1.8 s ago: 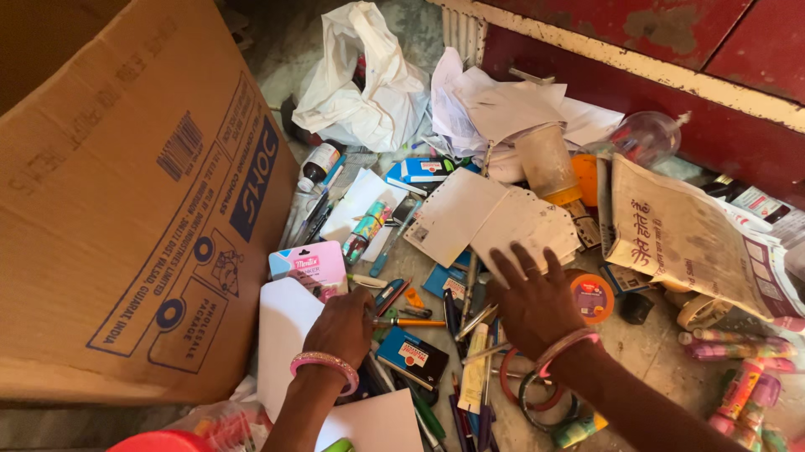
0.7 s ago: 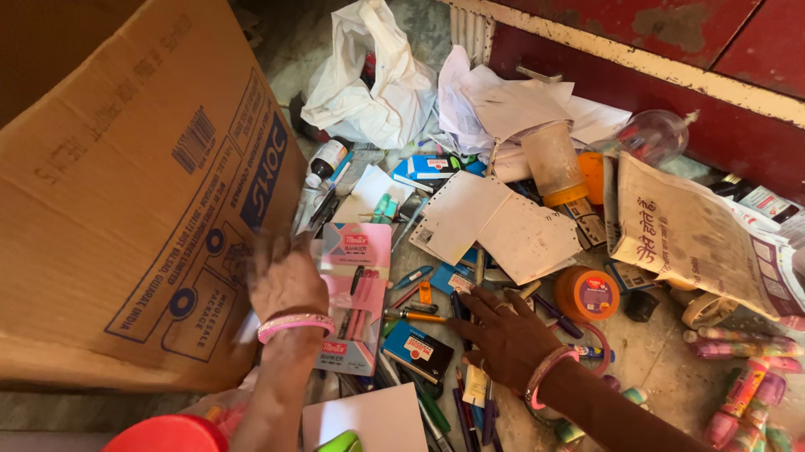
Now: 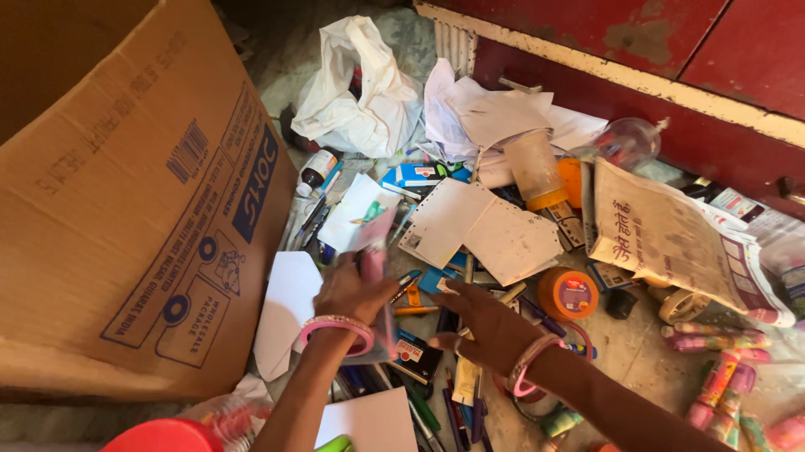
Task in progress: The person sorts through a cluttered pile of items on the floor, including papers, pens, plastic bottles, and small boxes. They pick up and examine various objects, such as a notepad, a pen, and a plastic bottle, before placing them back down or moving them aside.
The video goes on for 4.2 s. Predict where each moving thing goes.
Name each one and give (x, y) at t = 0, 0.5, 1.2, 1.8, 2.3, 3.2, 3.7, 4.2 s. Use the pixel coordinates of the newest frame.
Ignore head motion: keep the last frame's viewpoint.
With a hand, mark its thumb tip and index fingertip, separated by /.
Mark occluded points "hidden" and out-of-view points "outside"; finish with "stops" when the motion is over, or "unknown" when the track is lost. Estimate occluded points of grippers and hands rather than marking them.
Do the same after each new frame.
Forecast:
pink Montex pen package: (375, 270) (495, 220) (550, 244) (531, 267) (550, 249) (540, 259) (529, 297) (530, 309)
orange and silver pen: (413, 310) (413, 310) (413, 310) (413, 310) (413, 310) (413, 310) (412, 313) (532, 257)
left hand: (396, 282)/(360, 252) (488, 200)/(464, 196) (562, 209)/(555, 193) (518, 197)/(454, 133) (526, 200)/(524, 168) (493, 213)/(487, 216) (380, 315)/(380, 305) (495, 256)/(492, 246)
right hand: (437, 345)/(435, 296) (487, 261)/(481, 246) (562, 270)/(538, 246) (553, 268)/(536, 242) (581, 237)/(560, 230) (582, 234)/(571, 215) (545, 268)/(547, 251) (518, 271)/(515, 252)

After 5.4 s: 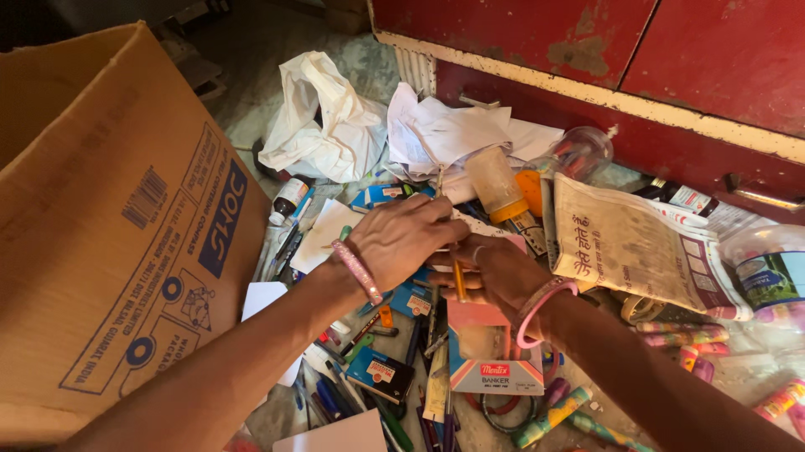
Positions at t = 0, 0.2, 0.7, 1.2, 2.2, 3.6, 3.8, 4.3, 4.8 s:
orange and silver pen: (459, 276) (441, 247) (393, 204) (390, 209) (401, 201) (398, 220) (391, 243) (437, 212) (494, 214)
left hand: (442, 244)/(459, 232) (410, 239)/(414, 227) (409, 224)/(401, 221) (408, 227)/(406, 227) (419, 221)/(411, 218) (418, 233)/(407, 233) (410, 256)/(399, 254) (442, 237)/(432, 242) (442, 279)/(446, 263)
right hand: (463, 243)/(436, 247) (458, 240)/(436, 247) (437, 295)/(431, 253) (445, 290)/(430, 250) (446, 290)/(431, 250) (445, 289)/(431, 255) (445, 290)/(430, 252) (453, 261)/(445, 248) (472, 238)/(473, 239)

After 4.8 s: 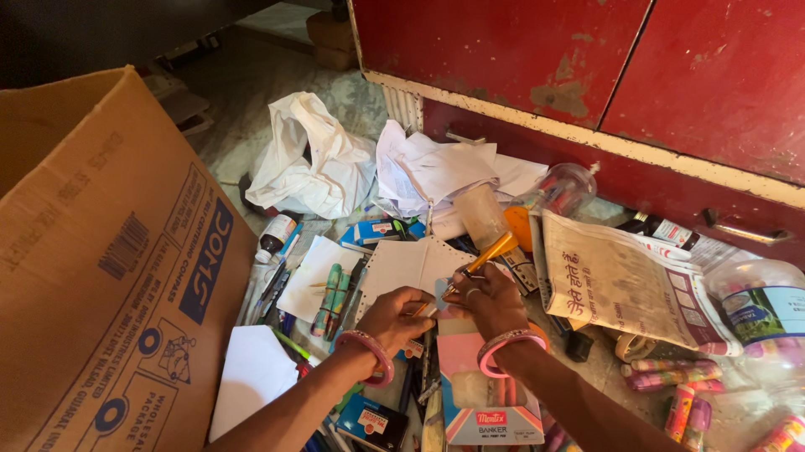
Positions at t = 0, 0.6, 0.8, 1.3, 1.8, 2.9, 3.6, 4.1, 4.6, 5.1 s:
orange and silver pen: (482, 260) (454, 276) (452, 274) (398, 262) hidden hidden hidden hidden hidden hidden
white perforated paper card: (392, 270) (392, 270) (392, 270) (392, 270) (396, 261) (329, 254) (344, 263) (353, 268) (326, 295) (346, 282)
left hand: (430, 322)/(433, 305) (429, 308)/(432, 296) (431, 305)/(433, 296) (387, 291)/(383, 286) (429, 312)/(415, 259) (321, 283)/(321, 268) (387, 302)/(387, 274) (385, 297)/(396, 278) (378, 297)/(392, 287) (375, 278)/(375, 266)
right hand: (459, 280)/(460, 280) (462, 264)/(459, 273) (456, 266)/(453, 271) (420, 333)/(438, 274) (458, 345)/(455, 288) (467, 340)/(462, 301) (447, 344)/(431, 294) (447, 342)/(434, 292) (449, 350)/(435, 301) (447, 350)/(445, 312)

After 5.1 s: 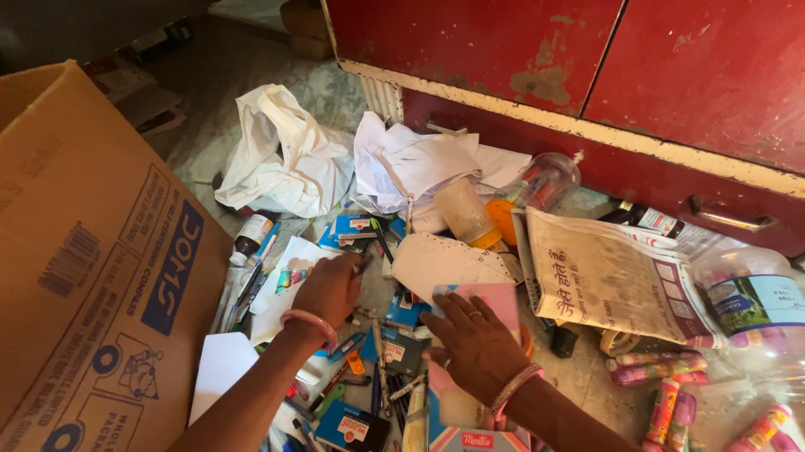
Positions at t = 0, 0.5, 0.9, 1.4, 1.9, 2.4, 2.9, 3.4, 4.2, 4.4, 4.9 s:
blue pen: (362, 262) (410, 281) (364, 275) hidden hidden hidden hidden hidden hidden hidden hidden
black pen with green cap: (381, 239) (381, 239) (381, 239) (370, 213) (427, 269) (417, 254) (408, 255) (424, 271) (403, 274) (392, 277) (379, 268)
left hand: (355, 282)/(355, 270) (401, 272)/(404, 271) (366, 277)/(368, 266) (371, 232)/(374, 236) (411, 276)/(418, 268) (433, 261)/(442, 261) (411, 246)/(420, 264) (423, 261)/(428, 279) (433, 273)/(427, 273) (418, 260)/(422, 270) (413, 254)/(416, 247)
right hand: (430, 354)/(427, 315) (430, 318)/(433, 304) (431, 341)/(432, 299) (429, 341)/(428, 296) (454, 293)/(453, 258) (450, 289)/(446, 279) (446, 302)/(435, 278) (449, 320)/(443, 287) (466, 293)/(493, 279) (463, 296)/(486, 288) (459, 236)/(463, 225)

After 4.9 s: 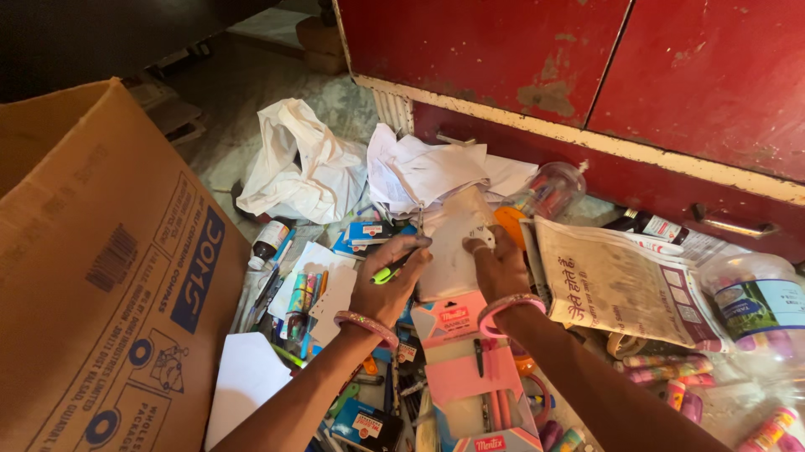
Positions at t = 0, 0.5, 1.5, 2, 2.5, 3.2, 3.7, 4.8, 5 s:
pink Montex pen package: (473, 379) (473, 379) (473, 379) (473, 379) (476, 383) (468, 391) (462, 425) outside outside
stained white notepad: (453, 254) (451, 233) (458, 238) (464, 246) (491, 247) (511, 242) (516, 250) (493, 290) (492, 295)
left hand: (425, 256)/(428, 249) (430, 253)/(431, 247) (431, 277)/(425, 271) (382, 272)/(385, 240) (465, 340)/(463, 304) (439, 399)/(463, 326) (457, 418)/(463, 363) (391, 327)/(406, 309) (418, 384)/(439, 374)
right hand: (469, 239)/(473, 229) (460, 246)/(447, 246) (477, 254)/(467, 254) (484, 259)/(484, 254) (510, 264)/(512, 262) (531, 258)/(523, 256) (540, 260)/(534, 257) (497, 316)/(530, 276) (495, 324)/(532, 252)

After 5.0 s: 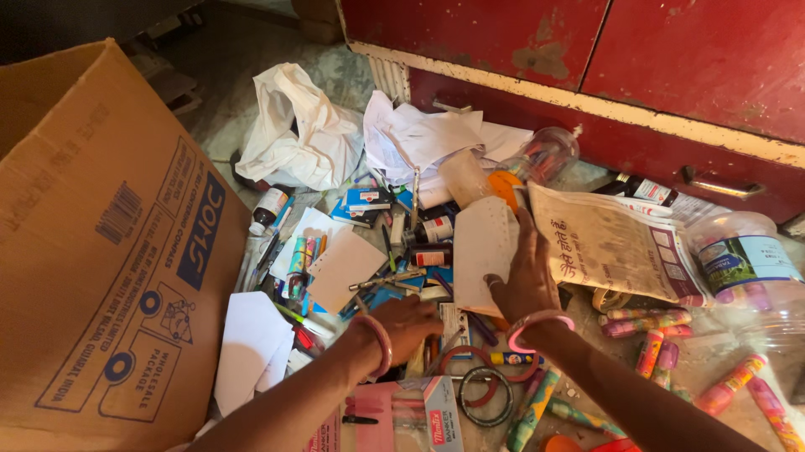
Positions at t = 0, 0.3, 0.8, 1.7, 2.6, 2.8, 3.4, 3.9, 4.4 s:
stained white notepad: (485, 255) (488, 285) stops
clear pen with purple cap: hidden hidden (421, 380) (391, 271) (398, 268) (407, 266) (421, 292) (406, 312) (459, 324)
left hand: (416, 339)/(435, 330) (400, 394)/(410, 370) (397, 390)/(413, 378) (383, 273)/(384, 249) (390, 286)/(386, 261) (394, 284)/(388, 259) (401, 316)/(386, 299) (387, 346)/(383, 313) (438, 329)/(444, 304)
right hand: (488, 280)/(523, 210) (461, 358)/(437, 319) (459, 399)/(432, 359) (404, 311)/(406, 272) (451, 297)/(457, 268) (449, 281)/(457, 264) (460, 299)/(463, 277) (464, 316)/(470, 300) (534, 367)/(520, 333)

